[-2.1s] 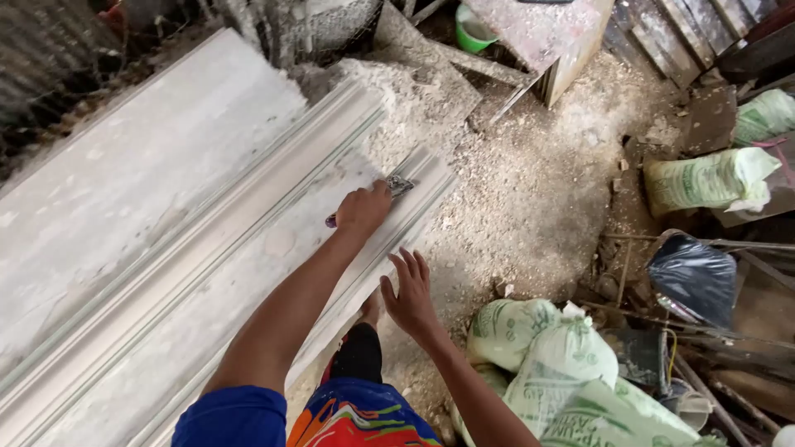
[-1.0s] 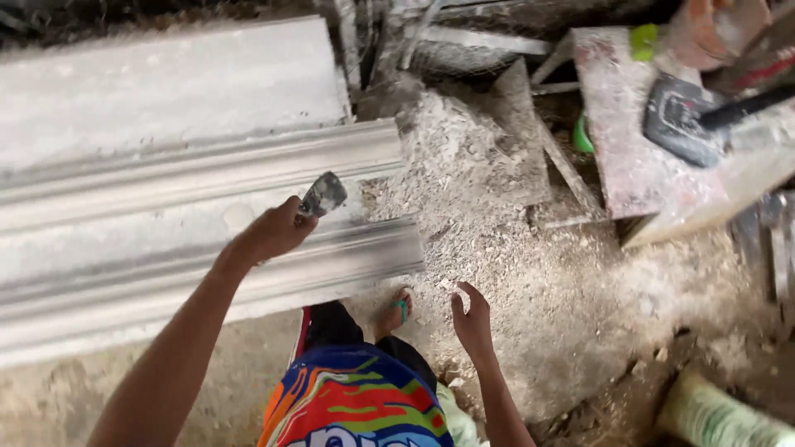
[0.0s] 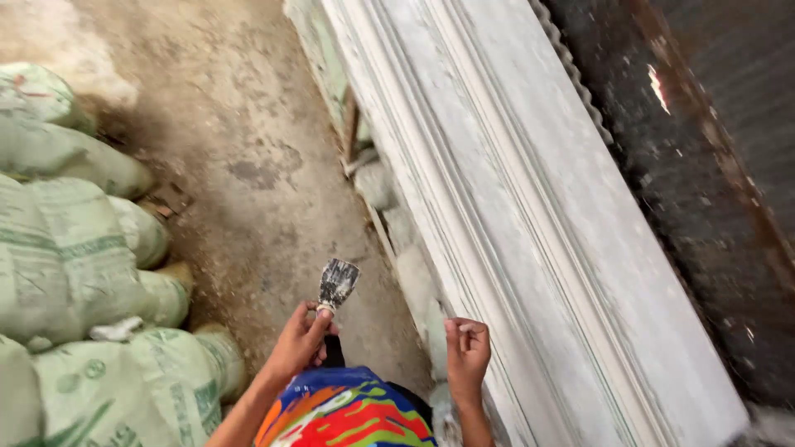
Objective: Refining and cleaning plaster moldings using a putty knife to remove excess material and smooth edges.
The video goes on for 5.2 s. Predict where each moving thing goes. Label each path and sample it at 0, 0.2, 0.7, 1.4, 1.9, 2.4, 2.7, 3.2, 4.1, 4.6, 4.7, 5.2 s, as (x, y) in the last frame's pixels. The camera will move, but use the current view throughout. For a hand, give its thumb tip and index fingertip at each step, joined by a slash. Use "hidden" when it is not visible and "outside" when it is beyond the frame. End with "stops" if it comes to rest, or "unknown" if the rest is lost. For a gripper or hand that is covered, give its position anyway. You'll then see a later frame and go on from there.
putty knife with purple handle: (332, 297) (292, 229) (274, 90) outside outside outside outside outside outside outside outside outside
left hand: (327, 311)/(325, 315) (288, 255)/(288, 253) (275, 107)/(273, 103) outside outside outside outside outside outside outside outside outside
right hand: (452, 325)/(461, 331) (392, 253)/(398, 253) (343, 81)/(339, 89) outside outside outside outside outside outside outside outside outside

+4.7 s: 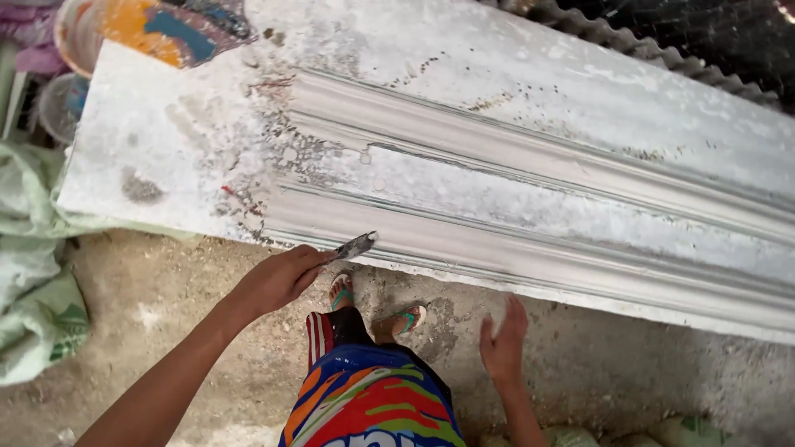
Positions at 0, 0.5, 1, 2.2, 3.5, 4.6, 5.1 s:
putty knife with purple handle: (344, 252) (377, 255) (435, 266) (557, 288) (778, 326) outside outside
left hand: (318, 270)/(335, 254) (351, 276)/(361, 267) (407, 288)/(416, 282) (540, 305)/(543, 299) (767, 343)/(764, 337) outside outside
right hand: (487, 319)/(506, 295) (500, 359)/(518, 352) (495, 336)/(511, 325) (560, 370)/(573, 363) outside outside outside

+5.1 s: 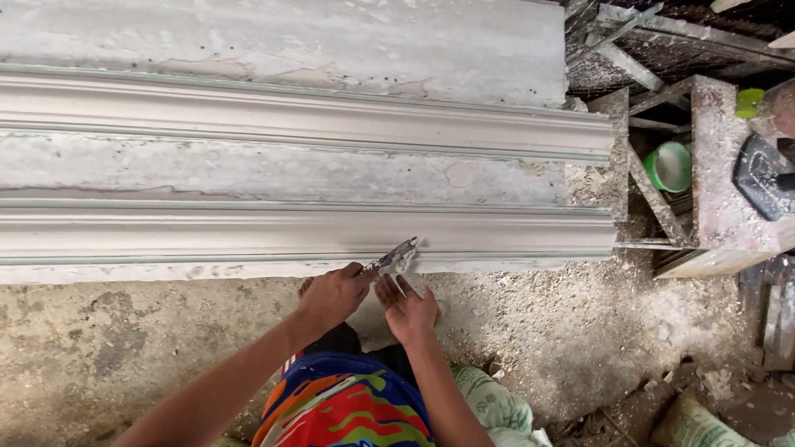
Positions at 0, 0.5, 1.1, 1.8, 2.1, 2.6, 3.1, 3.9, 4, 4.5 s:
putty knife with purple handle: (386, 260) (504, 260) (569, 258) (629, 259) (623, 206) (560, 190) (569, 192) (459, 335) (458, 331) (447, 283)
left hand: (364, 283)/(374, 279) (490, 279)/(491, 278) (554, 280)/(559, 275) (618, 279)/(623, 274) (616, 215)/(627, 201) (540, 199)/(548, 199) (568, 196)/(565, 200) (477, 359)/(453, 342) (477, 357)/(453, 338) (431, 316)/(440, 304)
right hand: (426, 287)/(397, 276) (518, 281)/(491, 273) (596, 273)/(576, 261) (598, 271)/(583, 259) (631, 272)/(611, 257) (636, 274)/(621, 267) (645, 280)/(633, 273) (604, 248)/(593, 249) (585, 251)/(572, 249) (540, 290)/(522, 287)

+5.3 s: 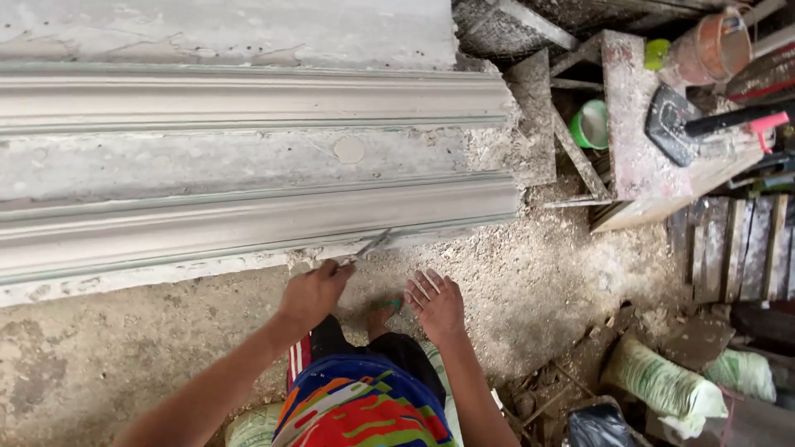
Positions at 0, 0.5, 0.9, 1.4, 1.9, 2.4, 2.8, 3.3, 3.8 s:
putty knife with purple handle: (360, 252) (443, 240) (452, 237) (525, 233) (501, 236) (499, 254) (492, 158) (463, 151) hidden
left hand: (340, 276)/(351, 272) (422, 265)/(435, 256) (435, 260)/(443, 252) (514, 256)/(523, 248) (486, 257)/(491, 250) (496, 279)/(485, 255) (479, 162)/(483, 167) (438, 153)/(441, 157) (470, 144)/(478, 135)
right hand: (446, 276)/(429, 272) (455, 273)/(438, 268) (484, 259)/(463, 254) (553, 225)/(539, 220) (544, 238)/(529, 236) (547, 239)/(530, 235) (553, 233)/(538, 231) (593, 257)/(579, 249) (566, 241)/(552, 236)

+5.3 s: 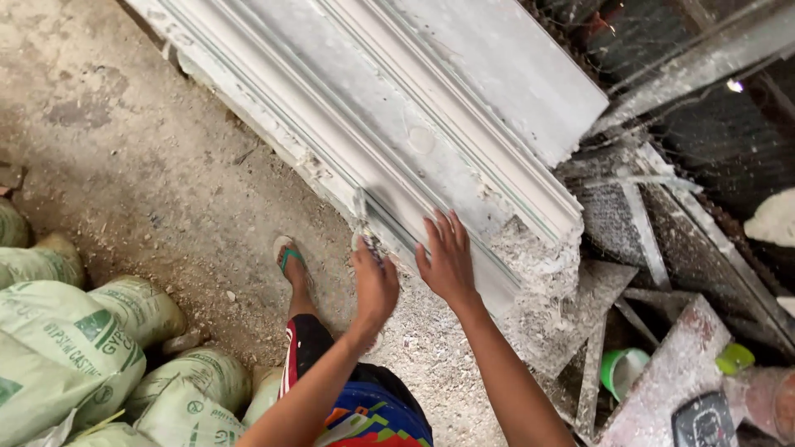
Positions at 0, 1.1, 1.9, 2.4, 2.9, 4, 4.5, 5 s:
putty knife with purple handle: (363, 223) (351, 202) (272, 129) (219, 80) (179, 38) outside outside outside
left hand: (388, 262)/(362, 239) (376, 230)/(351, 213) (292, 163)/(275, 143) (243, 121)/(219, 91) (204, 80)/(184, 60) outside outside outside
right hand: (419, 245)/(424, 220) (382, 220)/(383, 191) (379, 220)/(380, 191) (283, 127)/(280, 92) (229, 73)/(228, 36) (222, 63)/(218, 25) outside outside

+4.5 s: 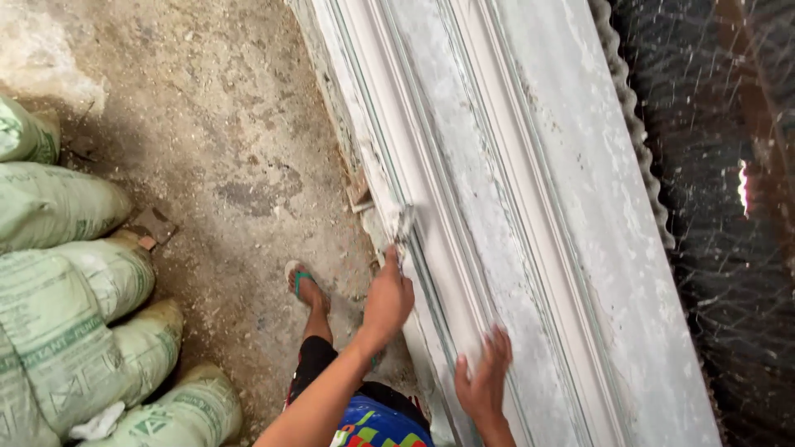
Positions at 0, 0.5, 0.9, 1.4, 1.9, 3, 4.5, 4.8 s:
putty knife with purple handle: (401, 233) (351, 93) outside outside outside outside outside outside
left hand: (403, 277)/(391, 245) (350, 140)/(346, 112) (322, 40)/(314, 18) outside outside outside outside outside
right hand: (463, 356)/(482, 336) (388, 163)/(405, 136) (388, 168)/(407, 143) outside outside outside outside outside

